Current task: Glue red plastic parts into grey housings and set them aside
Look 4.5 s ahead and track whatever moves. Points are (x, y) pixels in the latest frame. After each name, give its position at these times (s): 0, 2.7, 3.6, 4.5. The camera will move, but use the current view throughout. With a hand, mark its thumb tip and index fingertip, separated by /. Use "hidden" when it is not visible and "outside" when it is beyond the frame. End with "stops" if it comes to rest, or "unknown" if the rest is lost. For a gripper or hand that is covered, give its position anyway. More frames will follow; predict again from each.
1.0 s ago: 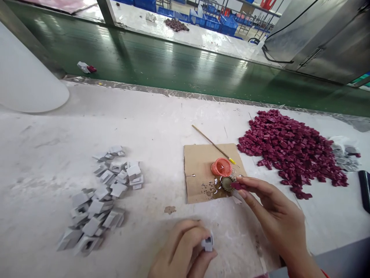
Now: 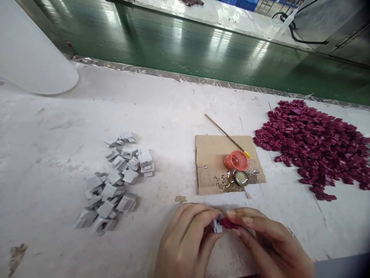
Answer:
grey plastic housing: (217, 225) (157, 51) stops
grey plastic housing: hidden (209, 235) (216, 255) (213, 233)
red plastic part: hidden (260, 179) (258, 178) (231, 235)
left hand: (214, 228)/(219, 218) (207, 239)/(218, 219) (224, 268)/(222, 245) (213, 241)/(215, 221)
right hand: (239, 230)/(242, 224) (269, 186)/(265, 178) (263, 184)/(261, 180) (242, 246)/(236, 236)

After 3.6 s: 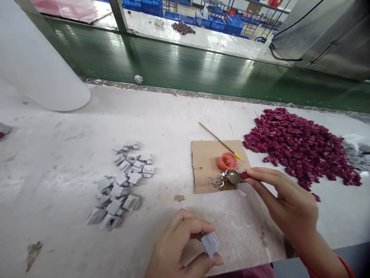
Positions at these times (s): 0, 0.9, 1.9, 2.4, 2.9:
grey plastic housing: (210, 243) (209, 227) (204, 230) (198, 126) (195, 69)
red plastic part: (245, 175) (224, 227) hidden hidden (199, 67)
left hand: (219, 256)/(215, 232) (209, 235)/(210, 216) (208, 233)/(209, 219) unknown
right hand: (249, 180)/(247, 176) (235, 236)/(227, 226) (225, 237)/(211, 233) (311, 182)/(344, 169) (282, 190)/(278, 174)

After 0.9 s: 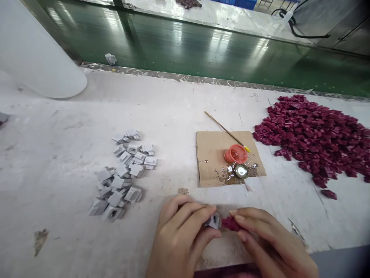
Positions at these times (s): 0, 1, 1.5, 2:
grey plastic housing: (214, 222) (209, 225) (204, 114) (201, 48)
red plastic part: (231, 223) hidden hidden (206, 44)
right hand: (242, 233)/(235, 223) (232, 234)/(217, 230) (329, 179)/outside (295, 186)/(292, 169)

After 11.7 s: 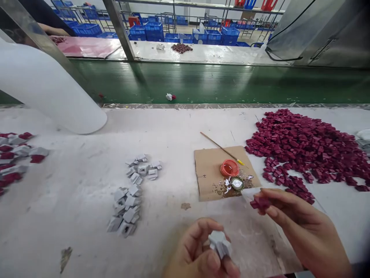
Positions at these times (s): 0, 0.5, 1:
red plastic part: (260, 204) (242, 184) (244, 189)
right hand: (263, 207)/(260, 195) (251, 188)/(244, 183) (252, 197)/(246, 192)

